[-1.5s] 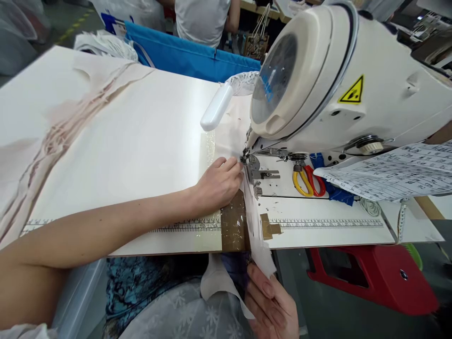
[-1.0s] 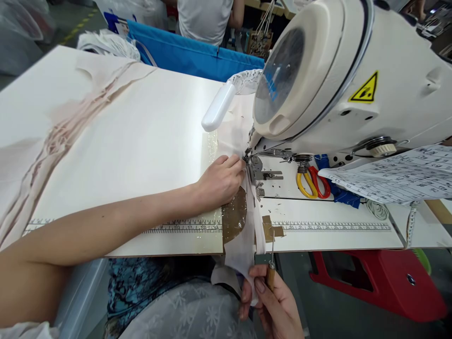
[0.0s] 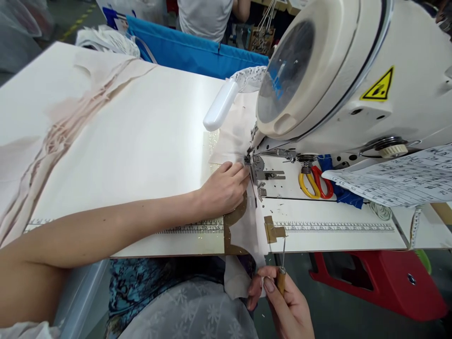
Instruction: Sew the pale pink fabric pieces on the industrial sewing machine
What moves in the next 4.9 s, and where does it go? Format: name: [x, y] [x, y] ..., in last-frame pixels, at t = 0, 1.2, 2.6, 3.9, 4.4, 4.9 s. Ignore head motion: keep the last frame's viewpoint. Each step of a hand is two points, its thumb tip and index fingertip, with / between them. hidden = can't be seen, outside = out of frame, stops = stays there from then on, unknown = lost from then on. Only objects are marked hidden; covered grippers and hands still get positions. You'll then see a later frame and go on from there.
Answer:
pale pink fabric piece: [250, 218] [255, 218] [245, 188] stops
wooden-handled awl: [282, 273] [308, 311] [260, 194] [259, 192] stops
left hand: [245, 189]/[246, 180] [243, 168]/[244, 173] [251, 167]/[245, 169] stops
right hand: [267, 273]/[255, 274] [271, 287]/[252, 279] [264, 200]/[259, 188] stops

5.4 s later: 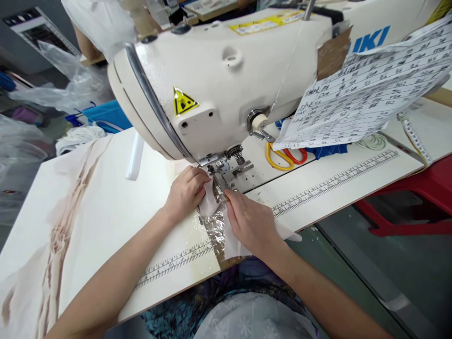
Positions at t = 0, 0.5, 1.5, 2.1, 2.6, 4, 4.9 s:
pale pink fabric piece: [210, 202] [232, 211] [229, 212] [237, 226] [234, 234] [221, 225] [213, 217]
wooden-handled awl: [223, 196] [269, 283] [280, 258] [271, 250] [256, 233] [235, 205] [234, 217]
left hand: [209, 180]/[210, 183] [209, 193]/[218, 188] [210, 200]/[216, 183] [210, 198]/[215, 182] [205, 192]/[216, 185] [205, 191]/[212, 182] [204, 179]/[209, 183]
right hand: [229, 202]/[224, 192] [273, 283]/[256, 278] [268, 269]/[260, 258] [260, 254]/[251, 242] [249, 239]/[241, 230] [230, 212]/[226, 206] [231, 225]/[227, 212]

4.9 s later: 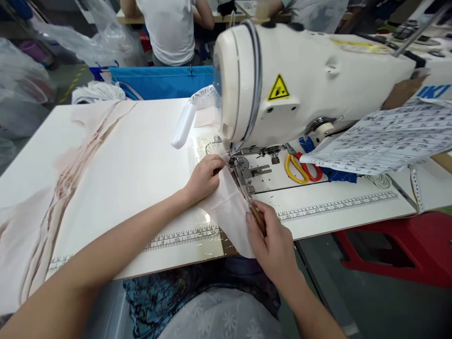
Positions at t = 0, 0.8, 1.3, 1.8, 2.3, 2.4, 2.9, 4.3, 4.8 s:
pale pink fabric piece: [229, 205] [228, 198] [227, 200] [227, 199] [228, 200] [228, 200] [227, 202] [240, 222] [236, 223]
wooden-handled awl: [253, 209] [246, 193] [244, 190] [245, 188] [246, 189] [246, 189] [244, 189] [263, 237] [259, 236]
left hand: [227, 168]/[229, 174] [227, 169]/[230, 174] [230, 170]/[229, 171] [231, 168]/[228, 173] [234, 168]/[227, 174] [234, 168]/[227, 174] [232, 170]/[231, 171] [229, 182]/[236, 181] [228, 193]/[238, 181]
right hand: [250, 215]/[246, 204] [249, 196]/[244, 187] [248, 194]/[244, 186] [249, 197]/[244, 188] [250, 195]/[245, 187] [250, 196]/[245, 187] [246, 195]/[243, 187] [270, 242]/[257, 233] [262, 243]/[253, 230]

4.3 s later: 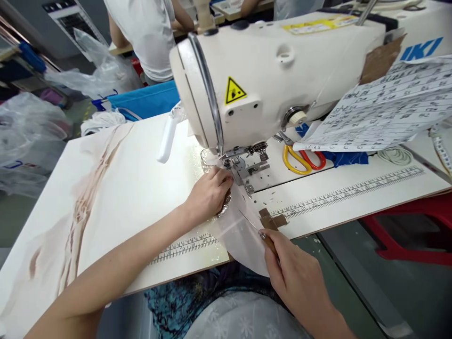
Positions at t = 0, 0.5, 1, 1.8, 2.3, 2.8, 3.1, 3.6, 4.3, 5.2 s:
pale pink fabric piece: [240, 224] [228, 228] [224, 223] [227, 223] [223, 221] [218, 209] [218, 212] [202, 175] [197, 172] [196, 171]
wooden-handled awl: [264, 237] [260, 237] [256, 230] [251, 220] [248, 218] [243, 210] [243, 215] [253, 224] [274, 224] [277, 222]
left hand: [224, 185]/[232, 183] [225, 196]/[234, 182] [225, 193]/[231, 177] [230, 200]/[235, 183] [230, 201]/[234, 182] [221, 186]/[227, 174] [226, 194]/[232, 182] [237, 201]/[234, 183] [233, 202]/[235, 185] [233, 198]/[232, 181]
right hand: [271, 242]/[259, 234] [263, 244]/[254, 231] [259, 238]/[252, 225] [255, 228]/[247, 216] [252, 225]/[243, 214] [245, 219]/[239, 208] [244, 222]/[238, 211] [255, 232]/[247, 219] [270, 231]/[265, 218] [269, 225]/[275, 206]

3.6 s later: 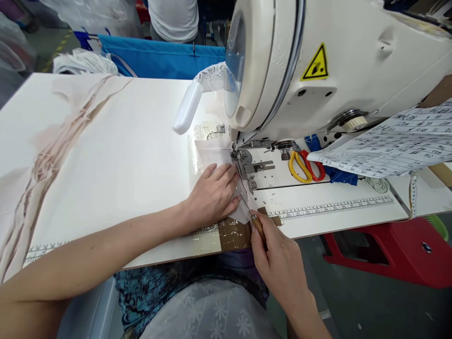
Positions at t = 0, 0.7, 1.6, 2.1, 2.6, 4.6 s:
pale pink fabric piece: [222, 158] [215, 153] [211, 152] [205, 147] [205, 146] [202, 123]
wooden-handled awl: [255, 220] [273, 223] [277, 222] [246, 208] [242, 202] hidden
left hand: [239, 194]/[239, 175] [236, 194]/[239, 177] [236, 190]/[237, 173] [233, 183]/[232, 176] [230, 181]/[231, 176] [33, 232]/[65, 224]
right hand: [257, 228]/[250, 214] [269, 229]/[264, 215] [270, 223]/[277, 206] [242, 207]/[236, 199] [237, 198]/[233, 192] [199, 213]/[200, 196]

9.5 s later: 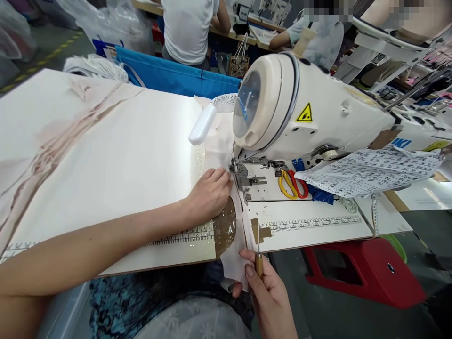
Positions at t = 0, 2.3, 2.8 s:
pale pink fabric piece: [237, 212] [235, 203] [236, 197]
wooden-handled awl: [258, 258] hidden [263, 224]
left hand: [228, 191]/[230, 183] [227, 178]/[232, 183] [230, 174]/[230, 178]

